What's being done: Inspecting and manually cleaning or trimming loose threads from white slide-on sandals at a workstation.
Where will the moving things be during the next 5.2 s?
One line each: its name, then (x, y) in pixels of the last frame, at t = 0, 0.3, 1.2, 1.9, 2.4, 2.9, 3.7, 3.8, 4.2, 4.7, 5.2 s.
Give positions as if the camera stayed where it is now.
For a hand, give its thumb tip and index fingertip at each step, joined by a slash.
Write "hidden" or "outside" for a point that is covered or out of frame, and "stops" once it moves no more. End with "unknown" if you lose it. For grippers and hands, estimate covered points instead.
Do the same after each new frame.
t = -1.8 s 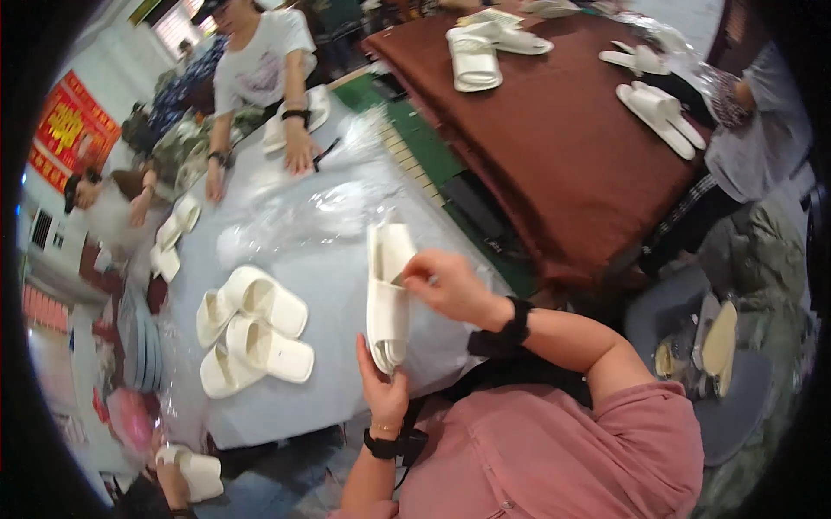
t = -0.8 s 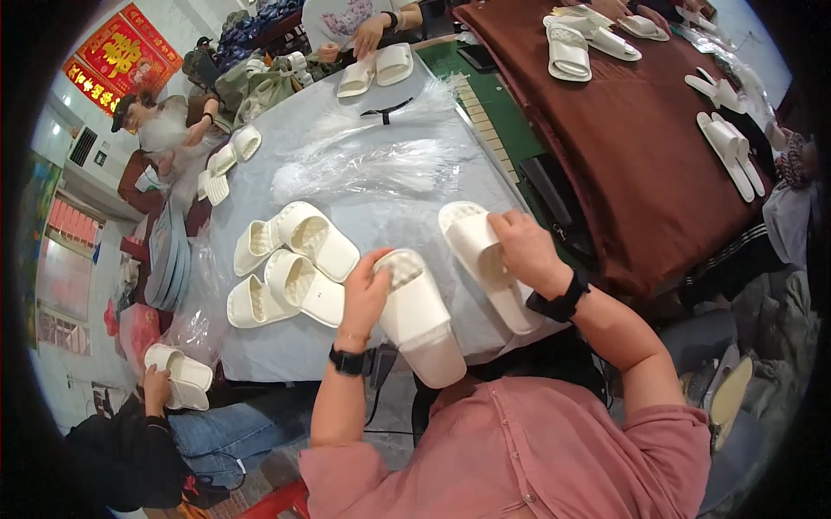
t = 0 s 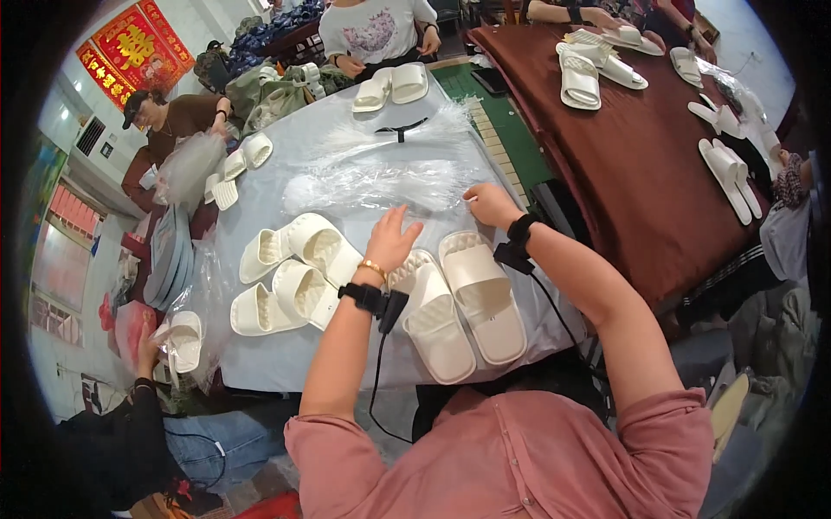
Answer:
thin clear plastic tie: hidden hidden (453, 198) (466, 202) (580, 243) (631, 245) (476, 351) (476, 352) (468, 356) (430, 310) (431, 293)
left hand: (419, 227)/(404, 208) (422, 219)/(408, 195) (432, 227)/(415, 198) (432, 227)/(416, 197) (432, 225)/(415, 195) (435, 222)/(423, 189) (455, 332)/(473, 334) (454, 334)/(473, 338) (428, 344)/(438, 351) (392, 291)/(391, 293) (416, 261)/(402, 268)
right hand: (473, 203)/(465, 198) (472, 199)/(463, 193) (457, 201)/(462, 202) (474, 198)/(478, 199) (613, 255)/(616, 258) (684, 283)/(688, 289) (483, 364)/(488, 366) (484, 368)/(488, 371) (505, 369)/(511, 379) (468, 330)/(476, 337) (445, 320)/(453, 323)

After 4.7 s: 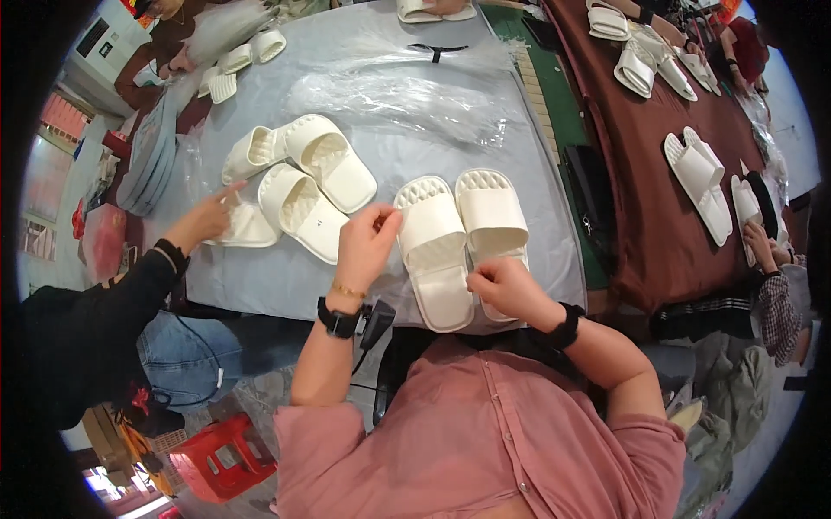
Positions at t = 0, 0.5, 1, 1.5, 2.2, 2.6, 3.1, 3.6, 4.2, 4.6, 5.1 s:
thin clear plastic tie: (435, 247) (436, 227) (464, 217) (476, 232) (481, 209) (482, 215) (481, 210) (480, 224) (484, 202) (486, 187) (475, 177)
left hand: (398, 217)/(394, 218) (426, 189)/(407, 194) (407, 157)/(399, 163) (476, 170)/(467, 168) (472, 170)/(471, 178) (466, 163)/(468, 169) (479, 180)/(477, 184) (478, 178)/(476, 183) (483, 180)/(483, 184) (472, 182)/(472, 184) (471, 185)/(473, 185)
right hand: (472, 278)/(477, 287) (449, 261)/(455, 266) (529, 272)/(532, 273) (484, 298)/(489, 295) (493, 256)/(493, 237) (497, 277)/(503, 248) (478, 277)/(487, 253) (482, 290)/(476, 276) (475, 251)/(483, 237) (505, 208)/(503, 198) (481, 174)/(476, 174)

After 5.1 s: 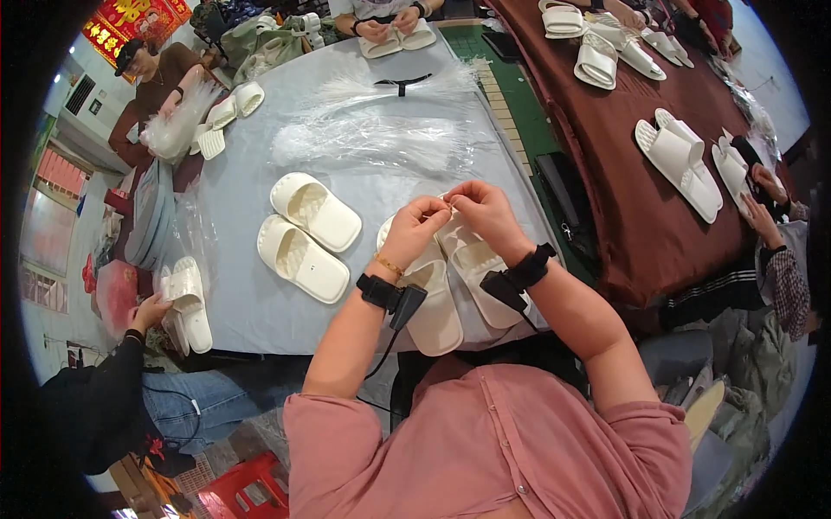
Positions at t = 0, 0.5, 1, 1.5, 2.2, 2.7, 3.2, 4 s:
white slide sandal: (428, 288) (428, 288) (428, 288) (428, 288) (437, 302) (302, 249) hidden hidden
white slide sandal: (480, 263) (480, 263) (480, 263) (480, 263) (484, 267) (317, 201) hidden hidden
left hand: (445, 212)/(447, 212) (435, 208)/(439, 211) (436, 210)/(437, 216) (438, 213)/(439, 218) (455, 200)/(451, 200) (251, 135)/(251, 141) (206, 157)/(208, 136) (173, 296)/(176, 268)
right hand: (453, 200)/(449, 201) (458, 203)/(454, 199) (454, 206)/(453, 201) (449, 215)/(449, 215) (481, 194)/(476, 194) (548, 179)/(540, 176) (612, 167)/(604, 159) (643, 156)/(640, 143)

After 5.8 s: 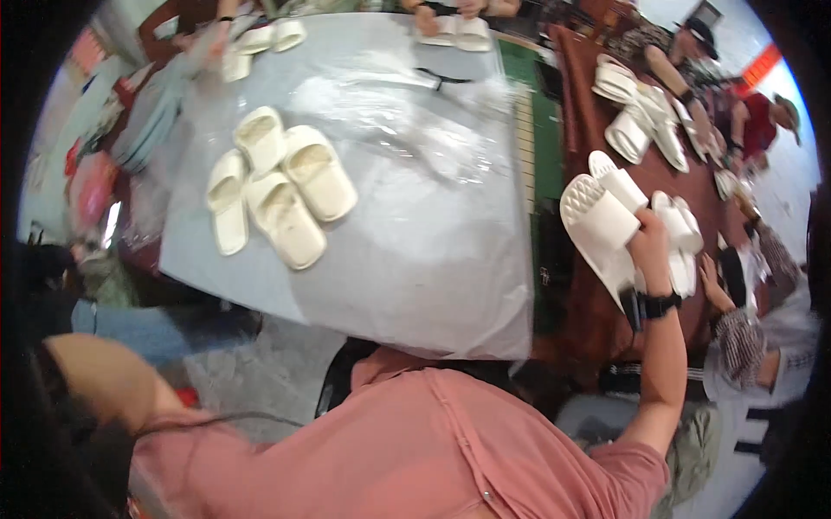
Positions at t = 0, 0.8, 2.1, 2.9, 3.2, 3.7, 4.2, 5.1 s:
white slide sandal: (601, 236) (283, 198) (297, 191) stops
white slide sandal: (626, 195) (322, 129) stops
white slide sandal: (673, 247) (673, 247) (397, 264) (366, 258) (367, 252) (322, 210) hidden hidden
white slide sandal: (688, 230) (688, 230) (417, 211) (425, 255) (425, 264) (389, 238) hidden hidden
right hand: (622, 221)/(625, 221) (575, 170)/(579, 159) (445, 249)/(443, 232) (445, 314)/(462, 287) (447, 323)/(454, 308) (456, 317)/(455, 305) (542, 298)/(543, 280) (677, 194)/(674, 202)

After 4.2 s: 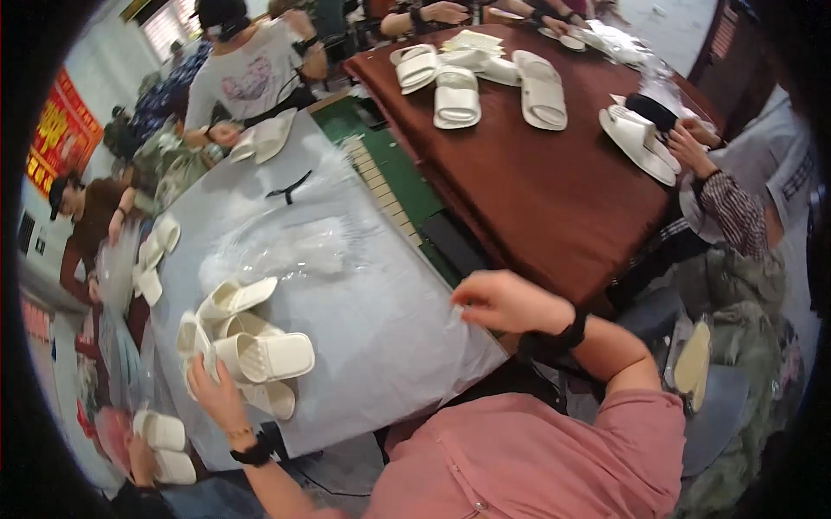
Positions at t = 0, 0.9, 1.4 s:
left hand: (218, 363)/(200, 354) (393, 384)/(380, 370) (396, 385)/(381, 371)
right hand: (467, 315)/(458, 299) (544, 104)/(549, 112) (529, 114)/(543, 99)

